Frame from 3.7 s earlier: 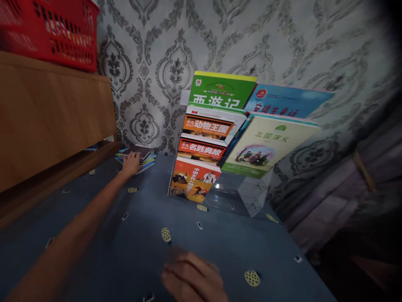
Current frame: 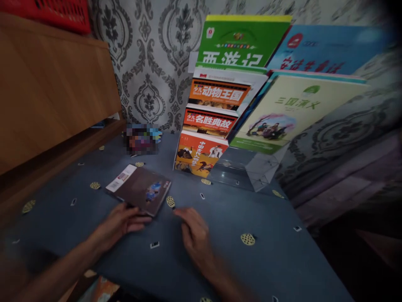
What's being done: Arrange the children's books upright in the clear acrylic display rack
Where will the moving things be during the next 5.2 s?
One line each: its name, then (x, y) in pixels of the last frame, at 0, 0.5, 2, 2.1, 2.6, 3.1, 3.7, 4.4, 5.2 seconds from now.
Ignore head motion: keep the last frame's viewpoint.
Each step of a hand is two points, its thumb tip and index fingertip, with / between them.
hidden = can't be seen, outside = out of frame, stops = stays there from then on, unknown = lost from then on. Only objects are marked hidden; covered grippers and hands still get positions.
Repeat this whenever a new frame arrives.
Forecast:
blue paperback with gold title: (139, 189) (158, 204) (167, 198) (171, 200) (174, 223) (178, 223) stops
left hand: (141, 206)/(139, 204) (157, 214)/(167, 202) (150, 207)/(158, 206) (155, 198)/(157, 199) (155, 204)/(154, 204) (151, 228)/(155, 219) (152, 228)/(158, 215) (150, 235)/(159, 213) (175, 237)/(178, 211)
right hand: (186, 220)/(171, 215) (157, 207)/(149, 192) (190, 204)/(189, 189) (194, 204)/(197, 184) (199, 202)/(196, 203) (144, 221)/(144, 199) (163, 211)/(164, 194) (173, 277)/(165, 259) (198, 246)/(191, 232)

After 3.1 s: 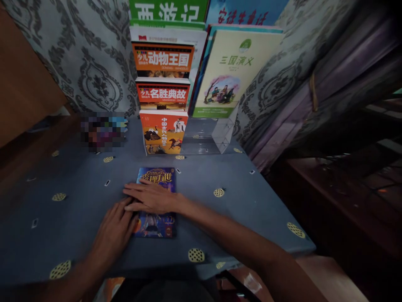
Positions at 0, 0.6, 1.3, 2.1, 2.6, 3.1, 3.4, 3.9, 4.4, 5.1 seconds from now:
left hand: (134, 215)/(138, 206) (136, 215)/(139, 202) (136, 221)/(140, 200) (159, 214)/(158, 192) (151, 202)/(149, 184) (152, 202)/(148, 185) (152, 202)/(148, 185) (154, 196)/(150, 191) (166, 191)/(162, 187) (173, 193)/(165, 190)
right hand: (125, 212)/(121, 193) (143, 196)/(141, 181) (162, 246)/(153, 236) (179, 213)/(171, 205) (170, 187)/(171, 183) (170, 189)/(175, 190) (171, 190)/(172, 195) (165, 195)/(168, 194) (171, 193)/(170, 197) (176, 185)/(177, 193)

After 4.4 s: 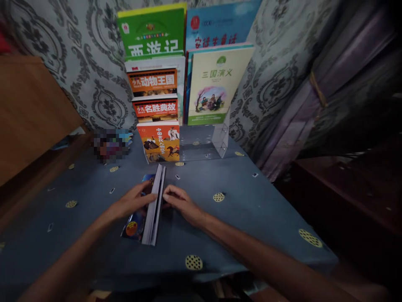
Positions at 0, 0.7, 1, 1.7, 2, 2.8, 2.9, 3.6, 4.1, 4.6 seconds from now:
blue paperback with gold title: (144, 206) (154, 204) (151, 202) (174, 186) (171, 184) (170, 179) (167, 176) (168, 175) (162, 179) (165, 180)
left hand: (159, 195)/(158, 192) (167, 197)/(162, 195) (147, 186)/(141, 179) (158, 170)/(161, 166) (166, 180)/(163, 175) (166, 182)/(165, 182) (164, 179)/(162, 180) (149, 169)/(152, 170) (153, 180)/(153, 179) (163, 190)/(164, 190)
right hand: (162, 195)/(164, 200) (169, 188)/(172, 197) (164, 193)/(165, 192) (186, 173)/(179, 172) (178, 184)/(175, 174) (177, 186)/(175, 179) (176, 188)/(173, 178) (176, 189)/(177, 194) (172, 191)/(173, 191) (179, 193)/(176, 189)

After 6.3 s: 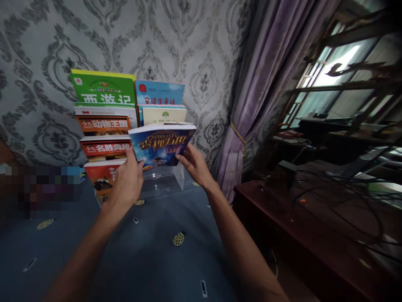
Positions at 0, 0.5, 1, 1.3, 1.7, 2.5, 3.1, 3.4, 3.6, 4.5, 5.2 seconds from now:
blue paperback with gold title: (161, 148) (168, 145) (166, 149) (163, 155) (164, 155) (164, 152) (164, 150) (164, 151) (164, 151) (165, 155) (165, 157)
left hand: (142, 162)/(139, 152) (149, 156)/(148, 149) (150, 159)/(151, 153) (149, 162)/(149, 154) (150, 162)/(147, 151) (166, 165)/(160, 169) (167, 166)/(161, 169) (163, 166)/(163, 167) (161, 167)/(163, 166) (154, 170)/(155, 164) (155, 174)/(157, 166)
right hand: (175, 155)/(172, 142) (178, 150)/(177, 141) (177, 156)/(175, 147) (176, 159)/(176, 145) (177, 159)/(179, 146) (175, 162)/(170, 160) (173, 166)/(167, 163) (173, 165)/(167, 163) (175, 164)/(168, 161) (180, 160)/(174, 160) (187, 156)/(179, 156)

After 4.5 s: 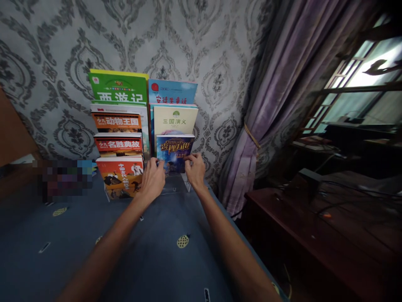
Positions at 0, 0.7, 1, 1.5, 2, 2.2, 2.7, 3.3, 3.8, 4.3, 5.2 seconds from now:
black and magenta book with purple burst cover: (62, 184) (62, 184) (62, 184) (62, 184) (57, 179) (59, 180) (53, 191) (71, 244) (88, 252) (94, 259) (95, 260)
left hand: (162, 169)/(163, 163) (162, 173)/(165, 165) (163, 177)/(165, 168) (131, 213)/(138, 213) (75, 188)/(61, 176) (76, 189)/(61, 179) (59, 204)/(59, 194) (114, 260)/(110, 248) (88, 229)/(87, 224) (95, 242)/(105, 229) (94, 245)/(100, 231)
right hand: (188, 161)/(183, 160) (196, 156)/(188, 156) (198, 156)/(190, 155) (177, 158)/(169, 162) (117, 240)/(116, 251) (116, 250)/(113, 260) (116, 248)/(110, 259) (113, 229)/(104, 223) (107, 244)/(99, 244) (99, 254)/(97, 235) (121, 243)/(127, 223)

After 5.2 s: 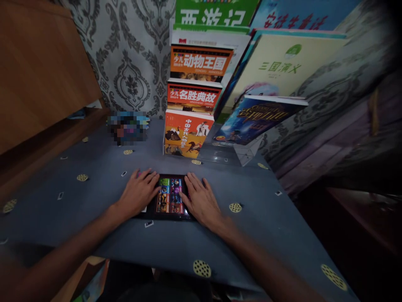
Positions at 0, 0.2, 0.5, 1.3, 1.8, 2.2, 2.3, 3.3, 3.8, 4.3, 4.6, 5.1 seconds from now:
black and magenta book with purple burst cover: (165, 197) (163, 197) (161, 198) (154, 202) (159, 211) (161, 207) (161, 208) (171, 176) (166, 188) (162, 187) (159, 185) (152, 188)
left hand: (159, 186)/(161, 177) (149, 186)/(151, 176) (143, 193)/(142, 181) (143, 197)/(144, 185) (147, 205)/(152, 193) (170, 228)/(179, 208) (168, 225)/(179, 207) (152, 187)/(147, 197) (145, 161)/(148, 160) (143, 162)/(147, 159) (141, 161)/(145, 159) (139, 163)/(147, 160)
right hand: (180, 191)/(182, 177) (181, 191)/(183, 178) (181, 192)/(182, 178) (185, 211)/(179, 191) (188, 235)/(178, 210) (185, 232)/(181, 220) (185, 231)/(182, 221) (191, 183)/(189, 166) (182, 186)/(181, 194) (181, 187)/(180, 195) (179, 189)/(181, 198) (179, 188)/(174, 194)

